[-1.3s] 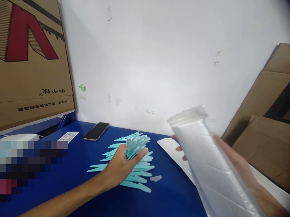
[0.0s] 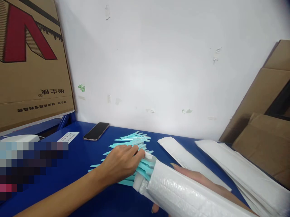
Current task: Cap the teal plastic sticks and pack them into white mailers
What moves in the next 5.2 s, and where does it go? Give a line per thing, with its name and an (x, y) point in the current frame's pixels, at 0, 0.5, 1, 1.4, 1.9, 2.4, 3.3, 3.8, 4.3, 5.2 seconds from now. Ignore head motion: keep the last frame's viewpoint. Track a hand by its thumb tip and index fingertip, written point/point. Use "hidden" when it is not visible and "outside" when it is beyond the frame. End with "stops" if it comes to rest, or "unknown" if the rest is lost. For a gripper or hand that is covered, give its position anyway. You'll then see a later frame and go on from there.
bunch of teal plastic sticks: (141, 168) (146, 180) (149, 177) (162, 143) (203, 129) hidden hidden hidden hidden hidden
white bubble mailer: (193, 198) (190, 199) (173, 201) (188, 192) (201, 182) (192, 179) (165, 192) (157, 192) (159, 193) (192, 175)
left hand: (137, 153)/(139, 158) (145, 165)/(165, 162) (146, 159)/(160, 155) (136, 146)/(162, 144) (141, 163)/(161, 155) (160, 197)/(170, 164) (159, 170)/(160, 173) (148, 156)/(151, 153) (155, 158)/(155, 159) (143, 151)/(149, 147)
right hand: (173, 162)/(153, 201) (179, 171)/(156, 195) (166, 209)/(151, 188) (172, 169)/(162, 158) (197, 142)/(182, 139) (192, 148)/(174, 148) (172, 152)/(167, 148) (176, 159)/(165, 160) (176, 159)/(167, 149) unknown

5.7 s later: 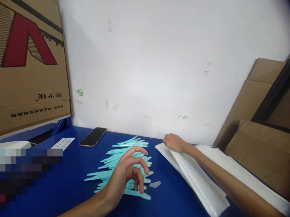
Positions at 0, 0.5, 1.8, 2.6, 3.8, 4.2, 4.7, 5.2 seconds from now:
white bubble mailer: (197, 176) (192, 177) (191, 161) stops
bunch of teal plastic sticks: (127, 186) (127, 186) (127, 186) (134, 179) (138, 167) (140, 171) (132, 156) (136, 160)
white bubble mailer: (184, 172) (184, 177) hidden (172, 155) hidden hidden hidden hidden
left hand: (141, 156)/(147, 154) (138, 155)/(147, 158) (123, 195)/(135, 167) (124, 179)/(130, 170) (145, 165)/(142, 181) (151, 158)/(145, 179) (147, 148)/(131, 162) unknown
right hand: (161, 144)/(160, 140) (161, 144)/(156, 143) (161, 155)/(159, 150) (157, 182)/(156, 185) (161, 176)/(160, 179) (163, 169)/(158, 170) (166, 170)/(160, 174) (166, 172)/(160, 177)

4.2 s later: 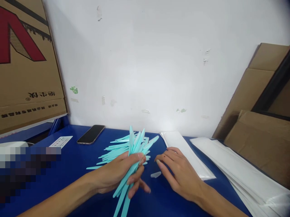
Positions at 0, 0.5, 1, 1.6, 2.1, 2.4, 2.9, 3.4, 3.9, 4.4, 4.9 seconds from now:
bunch of teal plastic sticks: (131, 166) (124, 151) (129, 155) (135, 159) (146, 174) (145, 174) (145, 173) (145, 171) (146, 171) (148, 172) (151, 172)
left hand: (146, 153)/(140, 174) (142, 143)/(126, 158) unknown
right hand: (160, 163)/(155, 164) (163, 163)/(157, 168) (162, 166)/(157, 171) (161, 166)/(155, 163) (158, 164)/(155, 153) (156, 161)/(153, 152) (157, 160)/(152, 151) (157, 159)/(152, 152) (155, 164)/(155, 163) (155, 165)/(158, 165) (156, 162)/(153, 163)

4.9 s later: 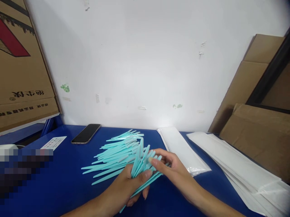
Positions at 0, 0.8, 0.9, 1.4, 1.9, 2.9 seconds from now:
bunch of teal plastic sticks: (141, 171) (141, 172) (141, 171) (143, 171) (134, 164) (116, 151)
white bubble mailer: (231, 159) (231, 159) (231, 159) (231, 159) (231, 159) (233, 166)
left hand: (154, 167)/(147, 194) (147, 158)/(148, 175) (147, 158)/(147, 175) (149, 162)/(150, 180) unknown
right hand: (150, 158)/(148, 160) (151, 157)/(146, 157) (151, 157)/(146, 157) (152, 159)/(146, 155) (155, 160)/(151, 145) (197, 141)/(205, 137)

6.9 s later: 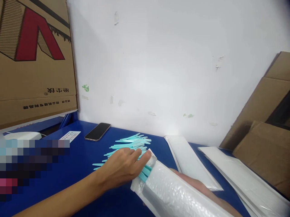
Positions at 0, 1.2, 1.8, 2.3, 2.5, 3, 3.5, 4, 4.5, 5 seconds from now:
bunch of teal plastic sticks: (144, 171) (145, 171) (160, 141) (177, 128) (190, 123) (197, 130) hidden hidden hidden hidden
white bubble mailer: (181, 198) (167, 199) (183, 190) (187, 185) (190, 183) (193, 178) (177, 176) (163, 185) (160, 189) (152, 193)
left hand: (138, 156)/(146, 155) (143, 159)/(160, 159) (145, 156)/(164, 166) (142, 169)/(151, 168) (146, 181)/(155, 179) (145, 181)/(156, 181) (157, 186)/(162, 158) (163, 179)/(165, 165) (158, 170)/(159, 154) unknown
right hand: (173, 176)/(155, 179) (160, 190)/(156, 183) (174, 163)/(165, 158) (184, 152)/(177, 148) (191, 148)/(182, 145) (197, 147)/(190, 141) (184, 156)/(173, 154) (178, 155)/(174, 149) (180, 154)/(171, 148) (172, 171)/(162, 163)

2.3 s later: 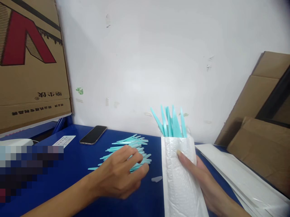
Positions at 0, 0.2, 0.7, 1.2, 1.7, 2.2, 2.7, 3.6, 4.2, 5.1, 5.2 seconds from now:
bunch of teal plastic sticks: (171, 128) (184, 123) (190, 129) hidden hidden hidden hidden hidden hidden hidden hidden
white bubble mailer: (182, 184) (185, 181) (187, 176) (172, 176) (158, 185) (156, 190) (148, 194) (160, 200) (231, 191) (195, 166) (194, 164)
left hand: (137, 171)/(146, 169) (141, 182)/(150, 180) (141, 183)/(151, 182) (152, 187)/(157, 159) (157, 180)/(160, 165) (153, 171)/(154, 154) unknown
right hand: (178, 151)/(172, 147) (184, 148)/(177, 144) (190, 146)/(184, 140) (177, 155)/(168, 154) (172, 155)/(169, 148) (174, 154)/(166, 148) (167, 171)/(157, 163) (179, 179)/(177, 189) (220, 151)/(223, 153) (165, 135)/(165, 132) (166, 136)/(166, 133)

